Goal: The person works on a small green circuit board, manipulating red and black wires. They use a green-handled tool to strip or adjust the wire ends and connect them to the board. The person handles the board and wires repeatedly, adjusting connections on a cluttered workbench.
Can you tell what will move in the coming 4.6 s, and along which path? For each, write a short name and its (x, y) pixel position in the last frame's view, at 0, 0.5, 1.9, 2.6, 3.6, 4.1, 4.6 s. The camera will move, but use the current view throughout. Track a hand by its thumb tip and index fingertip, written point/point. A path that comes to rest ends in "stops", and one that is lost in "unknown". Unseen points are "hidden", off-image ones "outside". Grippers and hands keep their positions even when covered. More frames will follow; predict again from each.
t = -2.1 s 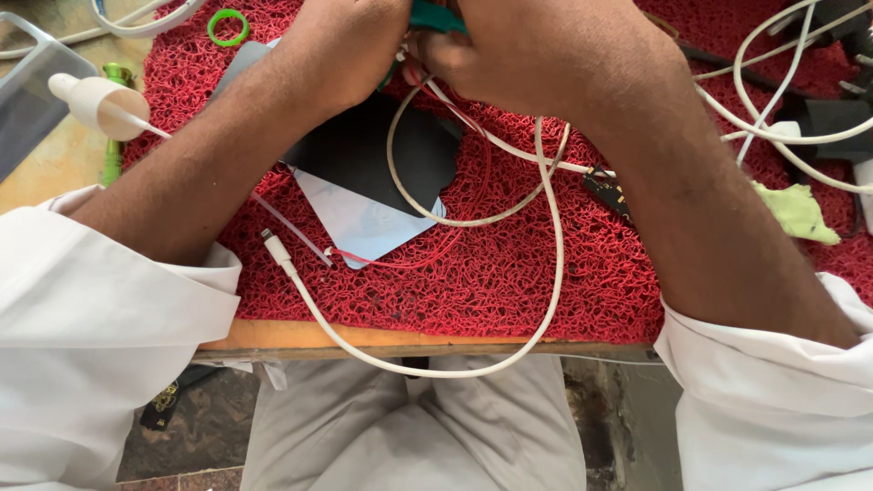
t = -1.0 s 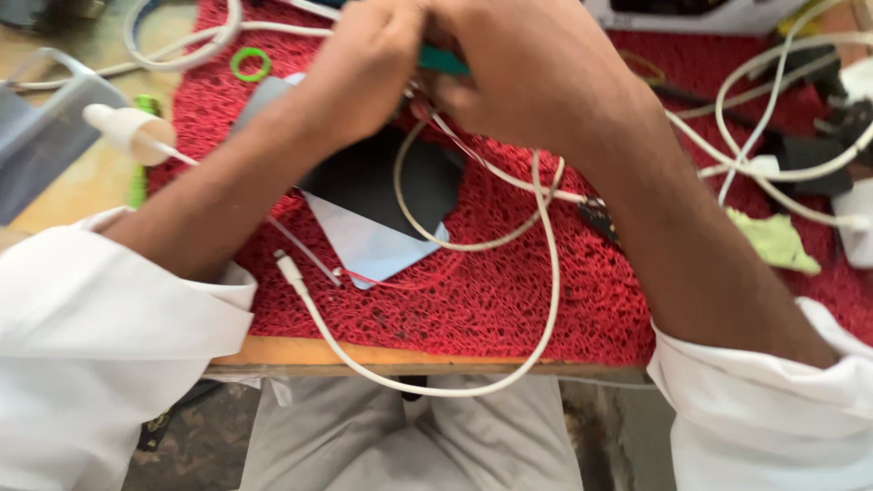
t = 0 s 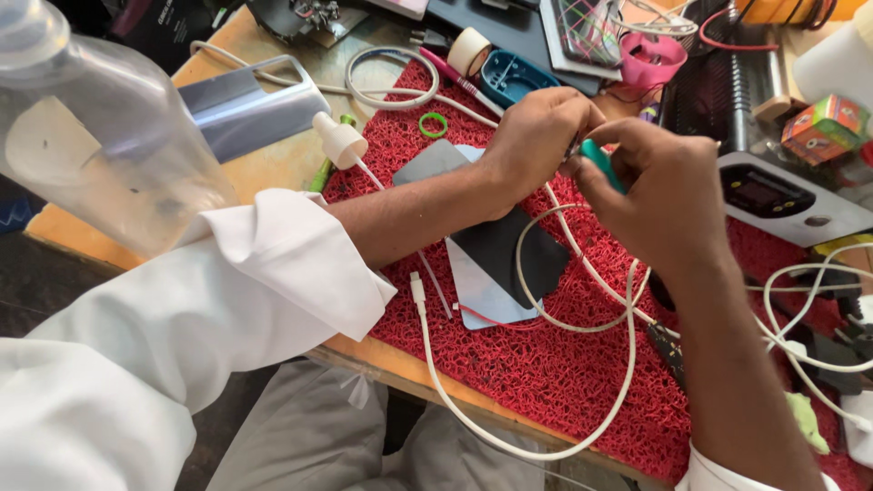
green-handled tool: (606, 169) (629, 197) (621, 204) (613, 206) (612, 212) (613, 221) (612, 223)
left hand: (582, 112)/(598, 134) (586, 112)/(597, 136) (574, 124)/(596, 123) (565, 111)/(591, 123) (570, 112)/(584, 131) (573, 128)/(577, 135) (569, 130)/(576, 141)
right hand: (581, 162)/(593, 136) (591, 131)/(605, 117) (582, 158)/(590, 128) (575, 164)/(583, 125) (569, 172)/(580, 130) (569, 190)/(577, 140) (567, 190)/(576, 145)

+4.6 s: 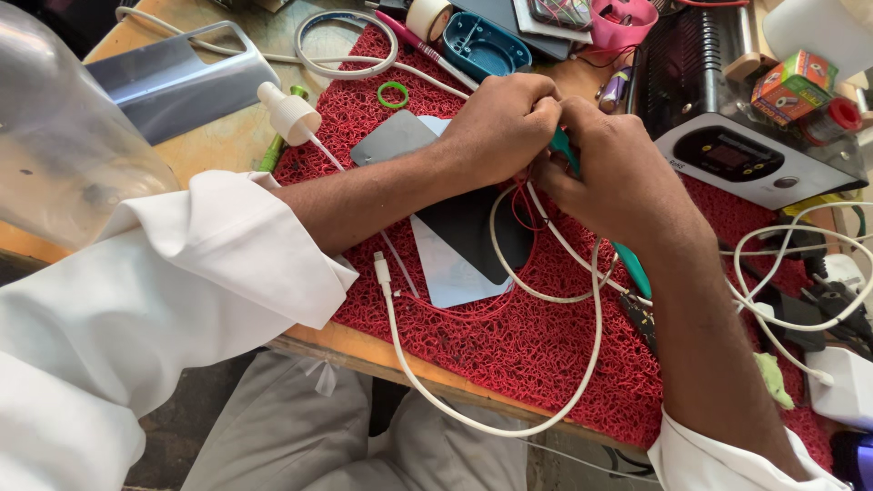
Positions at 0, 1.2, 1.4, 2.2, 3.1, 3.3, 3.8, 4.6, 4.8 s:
green-handled tool: (593, 203) (594, 208) (594, 208) (593, 211) (602, 197) (604, 193) (605, 194) (641, 147) (645, 144)
small green circuit board with wires: hidden hidden hidden hidden (544, 134) (543, 117) (541, 112) stops
left hand: (548, 102)/(555, 114) (552, 112)/(551, 121) (550, 112)/(550, 121) (552, 117)/(548, 123) (551, 91)/(564, 109) (544, 85)/(573, 91) (534, 84)/(569, 75) (537, 85)/(574, 76) (537, 87)/(576, 75)
right hand: (546, 168)/(555, 119) (544, 174)/(548, 119) (545, 174)/(548, 121) (547, 176)/(550, 128) (558, 141)/(562, 114) (565, 128)/(572, 93) (557, 120)/(571, 104) (583, 112)/(573, 60) (589, 112)/(573, 61)

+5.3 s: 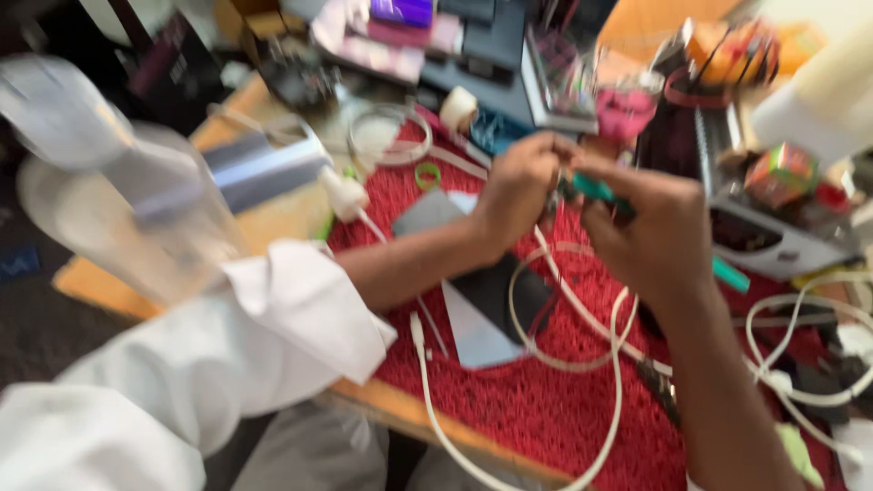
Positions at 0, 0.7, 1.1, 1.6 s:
green-handled tool: (649, 226) (672, 268) (686, 237) (648, 223)
small green circuit board with wires: (561, 188) (561, 230) (568, 193) (568, 199)
left hand: (558, 162)/(586, 157) (553, 213)/(579, 205) (564, 180)/(593, 171) (565, 177)/(593, 174)
right hand: (591, 200)/(583, 158) (594, 238)/(590, 199) (606, 204)/(595, 166) (605, 213)/(591, 167)

